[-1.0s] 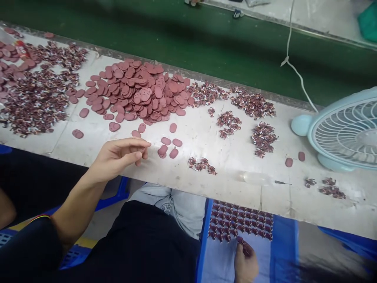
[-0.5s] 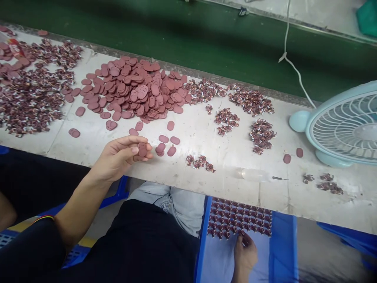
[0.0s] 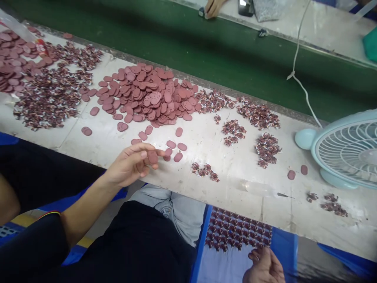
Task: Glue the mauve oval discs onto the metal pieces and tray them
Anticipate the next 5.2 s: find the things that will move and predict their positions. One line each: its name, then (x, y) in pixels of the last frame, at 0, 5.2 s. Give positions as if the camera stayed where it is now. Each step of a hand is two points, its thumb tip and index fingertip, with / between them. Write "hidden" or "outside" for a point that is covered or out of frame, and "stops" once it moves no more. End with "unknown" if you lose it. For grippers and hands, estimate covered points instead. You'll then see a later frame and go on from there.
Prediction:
mauve oval disc: (153, 157) (186, 198)
left hand: (149, 154)/(154, 150) (187, 207)/(190, 200)

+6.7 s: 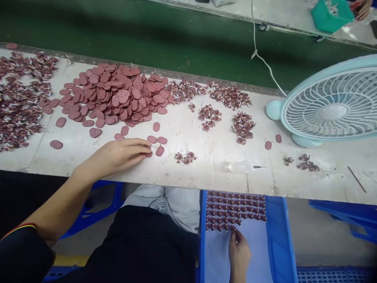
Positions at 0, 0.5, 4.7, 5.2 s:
mauve oval disc: (148, 153) hidden (149, 174) (150, 174)
left hand: (146, 156)/(152, 154) (145, 178)/(154, 170) (154, 175)/(164, 169) (155, 176)/(165, 169)
right hand: (231, 229)/(233, 230) (242, 221)/(244, 219) (189, 159)/(196, 152) (194, 157)/(201, 157)

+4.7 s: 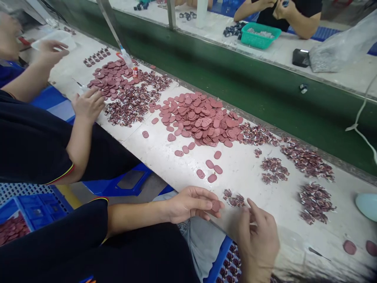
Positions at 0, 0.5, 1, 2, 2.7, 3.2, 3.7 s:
mauve oval disc: (216, 206) (216, 206) (232, 229) (229, 230) hidden hidden outside
small mauve metal piece: hidden (250, 209) (240, 236) (235, 231) hidden hidden outside
left hand: (214, 207)/(217, 202) (215, 208)/(217, 202) (224, 238)/(227, 221) (229, 240)/(224, 230) (228, 237)/(229, 224) (210, 183)/(213, 185) (213, 188)/(221, 189)
right hand: (243, 206)/(246, 199) (246, 206)/(252, 209) (231, 236)/(237, 231) (230, 239)/(235, 231) unknown

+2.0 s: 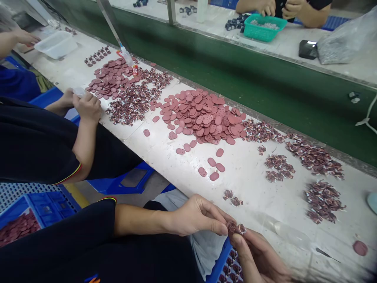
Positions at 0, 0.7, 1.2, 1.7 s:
mauve oval disc: (232, 228) hidden hidden outside
small mauve metal piece: (238, 229) hidden hidden outside
left hand: (231, 239)/(226, 228) (231, 235)/(231, 222) (212, 181)/(215, 183) (215, 186)/(223, 187)

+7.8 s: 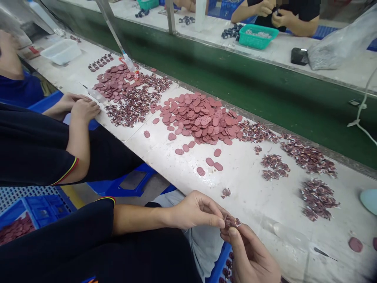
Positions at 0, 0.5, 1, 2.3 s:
clear glue bottle with needle tip: (286, 233) (286, 233) (286, 233) (300, 250)
mauve oval disc: (201, 171) (202, 172) (203, 177) (221, 222)
left hand: (227, 232)/(223, 226) (202, 173)/(205, 171) (205, 177)/(206, 173) (216, 228)/(225, 215)

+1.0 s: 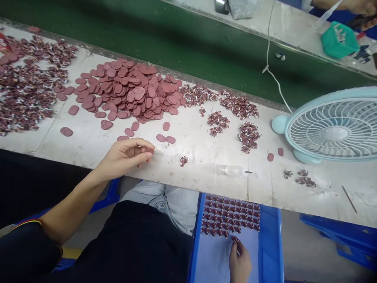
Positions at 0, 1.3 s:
clear glue bottle with needle tip: (231, 171) (237, 177)
mauve oval disc: (148, 156) (170, 188)
left hand: (153, 155)/(155, 150) (171, 195)/(181, 180)

